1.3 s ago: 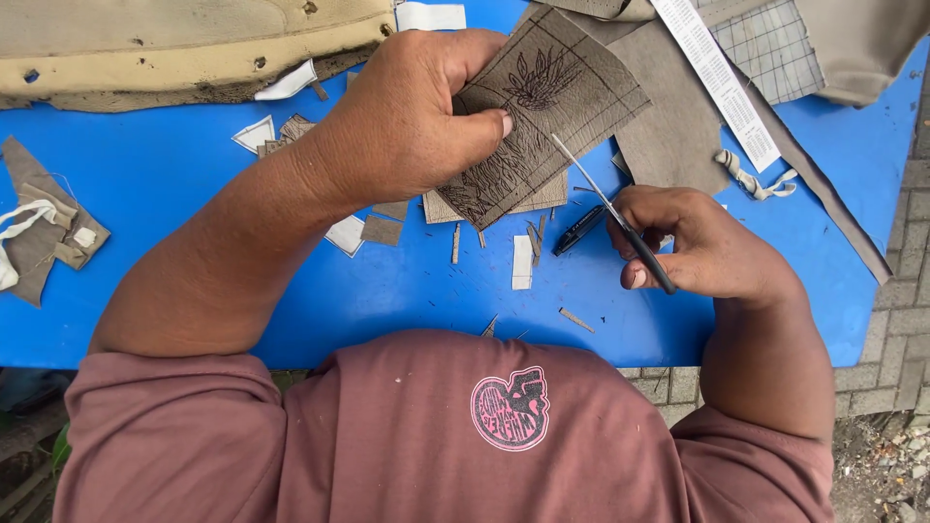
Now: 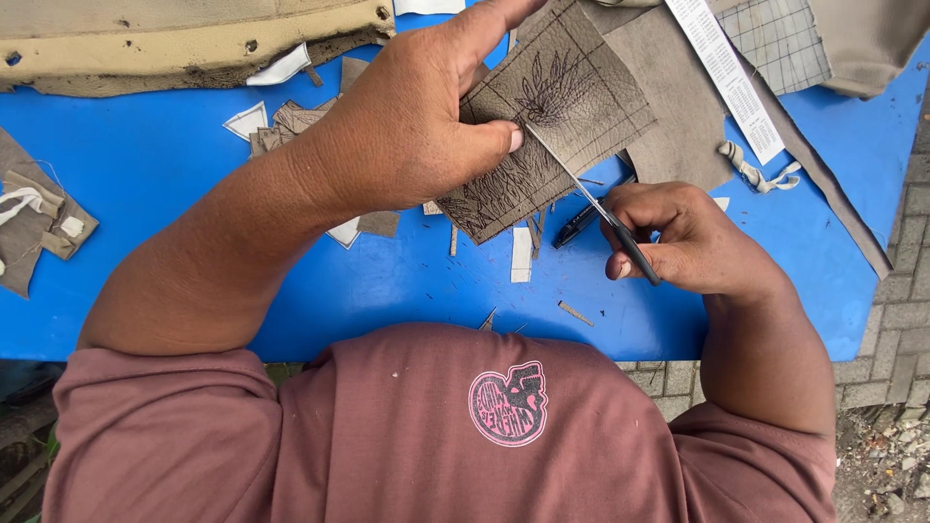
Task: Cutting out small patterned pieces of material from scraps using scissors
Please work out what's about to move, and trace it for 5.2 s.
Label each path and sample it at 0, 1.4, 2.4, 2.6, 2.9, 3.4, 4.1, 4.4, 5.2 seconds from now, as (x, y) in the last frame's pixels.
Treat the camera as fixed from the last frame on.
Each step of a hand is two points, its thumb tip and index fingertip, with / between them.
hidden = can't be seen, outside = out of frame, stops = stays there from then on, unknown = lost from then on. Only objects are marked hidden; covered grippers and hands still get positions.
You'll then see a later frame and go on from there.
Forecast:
black-handled scissors: (602, 212) (601, 213) (596, 218) (590, 214) (677, 164) (758, 148) (596, 190) (595, 188) (590, 175)
taupe leather piece with dense wavy pattern and triangles: (501, 182) (533, 194) (543, 223) (536, 219) (521, 208) stops
small taupe leather piece with leaf drawing: (559, 87) (562, 108) (570, 109) (572, 109) (575, 109) (607, 166) (531, 35) (558, 87) (549, 107)
left hand: (504, 131)/outside (537, 161)/(578, 2) (546, 201)/(584, 162) (546, 204)/(586, 166) (566, 123)/(539, 137) (565, 135)/(556, 87) (535, 64)/(513, 41) (564, 113)/(546, 87) (568, 109)/(558, 102)
right hand: (603, 272)/(634, 268) (616, 267)/(618, 265) (625, 279)/(588, 282) (614, 274)/(597, 282) (683, 232)/(646, 230) (639, 184)/(683, 161) (575, 254)/(586, 237) (573, 244)/(590, 236) (572, 239)/(582, 246)

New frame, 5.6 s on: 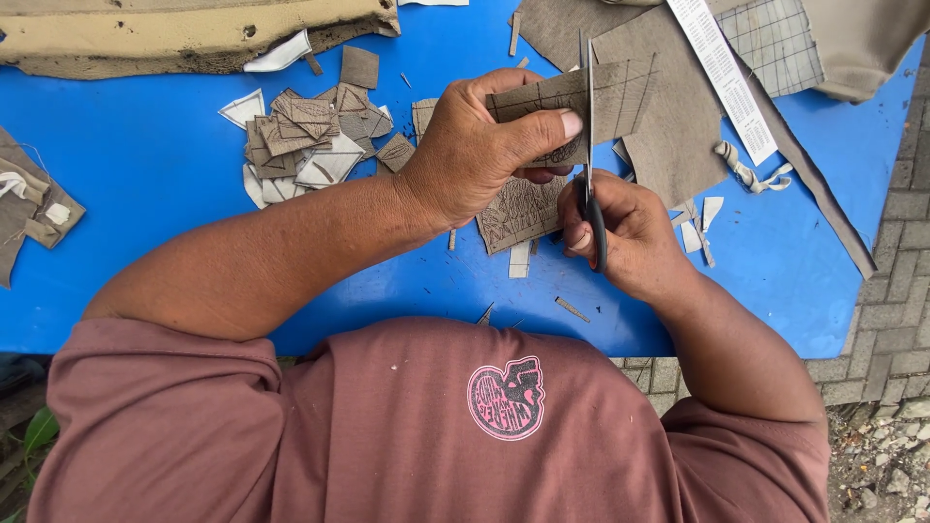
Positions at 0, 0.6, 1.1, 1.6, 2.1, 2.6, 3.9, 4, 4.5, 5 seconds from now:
black-handled scissors: (589, 166) (587, 155) (590, 149) (591, 188) (592, 187) (587, 182) (598, 159) (596, 155) (605, 174) (591, 179)
small taupe leather piece with leaf drawing: (549, 116) (543, 119) (541, 113) (528, 99) (528, 99) (538, 123) (560, 127) (557, 129) (543, 93) (547, 107)
left hand: (573, 116)/(563, 116) (567, 122)/(555, 112) (561, 102)/(552, 85) (557, 127)/(559, 122) (553, 127)/(553, 123) (561, 149)/(559, 144) (580, 120)/(563, 124) (578, 119)/(562, 124) (556, 96)/(550, 100) (552, 123)/(538, 138)
right hand: (564, 227)/(572, 238) (574, 221)/(574, 234) (573, 214)/(570, 226) (573, 246)/(594, 239) (571, 241)/(619, 233) (571, 234)/(597, 235) (580, 218)/(582, 219) (578, 210)/(581, 222) (586, 233)/(602, 226) (573, 233)/(594, 234)

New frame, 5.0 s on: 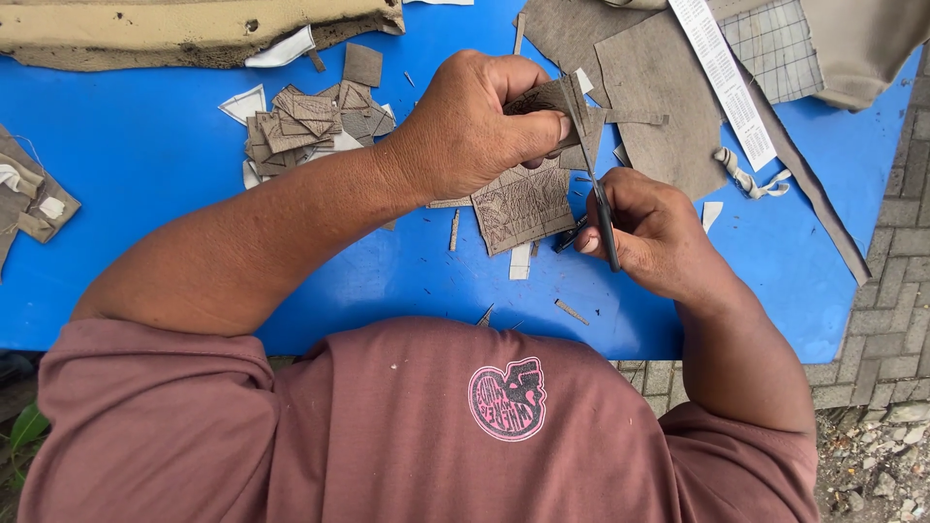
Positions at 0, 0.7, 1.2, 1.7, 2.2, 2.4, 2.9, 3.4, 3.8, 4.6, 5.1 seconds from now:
black-handled scissors: (594, 183) (587, 180) (631, 136) (615, 136) (618, 146) (664, 146) (712, 151) (747, 143) (730, 131) (634, 167) (632, 171)
taupe leather piece with dense wavy pattern and triangles: (520, 202) (520, 202) (520, 202) (520, 202) (539, 200) (560, 160) (588, 176) (593, 179) (595, 110) (567, 38) (561, 65)
small taupe leather piece with leaf drawing: (552, 110) (549, 149) (505, 103) (442, 121) (386, 137) stops
left hand: (558, 126)/(544, 140) (558, 154)/(534, 163) (498, 101)/(540, 95) (490, 140)/(495, 120) (535, 206)/(540, 174) (559, 181)/(564, 130) (546, 136)/(554, 131) (532, 163)/(531, 166) (562, 141)/(556, 120) (543, 72)/(538, 58) (544, 76)/(534, 41)
right hand: (576, 237)/(596, 237) (568, 237)/(589, 240) (599, 184)/(609, 202) (586, 179)/(606, 194) (583, 187)/(605, 200) (604, 211)/(611, 162) (613, 197)/(639, 146) (636, 186)/(673, 141) (650, 179)/(659, 127) (601, 236)/(585, 202) (601, 236)/(588, 201)

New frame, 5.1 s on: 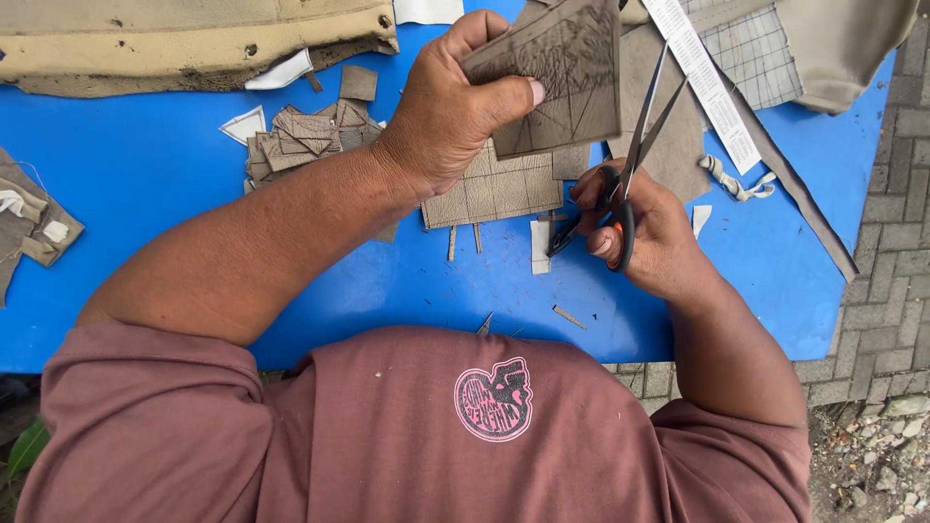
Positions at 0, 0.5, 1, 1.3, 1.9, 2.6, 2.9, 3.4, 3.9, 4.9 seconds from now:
black-handled scissors: (626, 174) (678, 164) (747, 176) (661, 175) (606, 196) (605, 188) (602, 186) (606, 179) (600, 179) (611, 173)
taupe leather piece with dense wavy pattern and triangles: (555, 76) (583, 164) (631, 149) (594, 151) (551, 66) (548, 85) (545, 88) (547, 89) (548, 90) (567, 125)
left hand: (539, 87)/(528, 53) (575, 164)/(579, 156) (606, 196)/(602, 161) (591, 173)/(587, 142) (545, 40)/(535, 27) (547, 65)/(538, 50) (549, 64)/(537, 52) (563, 98)/(538, 39) (558, 106)/(539, 31) (572, 145)/(576, 64)
right hand: (599, 238)/(584, 205) (602, 197)/(612, 187) (633, 202)/(636, 174) (586, 201)/(604, 216) (576, 246)/(589, 231) (578, 243)/(592, 240) (578, 242)/(595, 240) (578, 239)/(593, 242) (580, 240)/(592, 247) (585, 228)/(591, 242)

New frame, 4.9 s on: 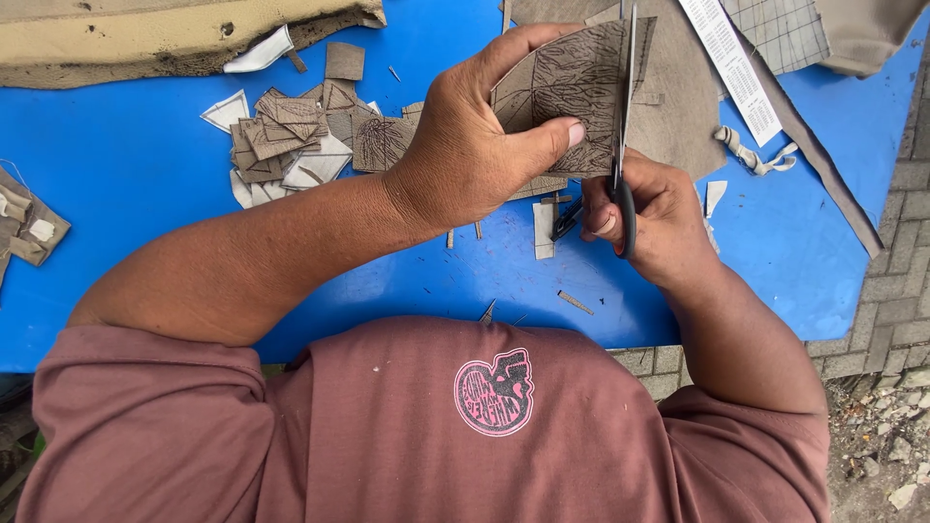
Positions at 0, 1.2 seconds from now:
taupe leather piece with dense wavy pattern and triangles: (570, 102) (553, 76)
left hand: (577, 123)/(579, 32) (563, 99)/(558, 7)

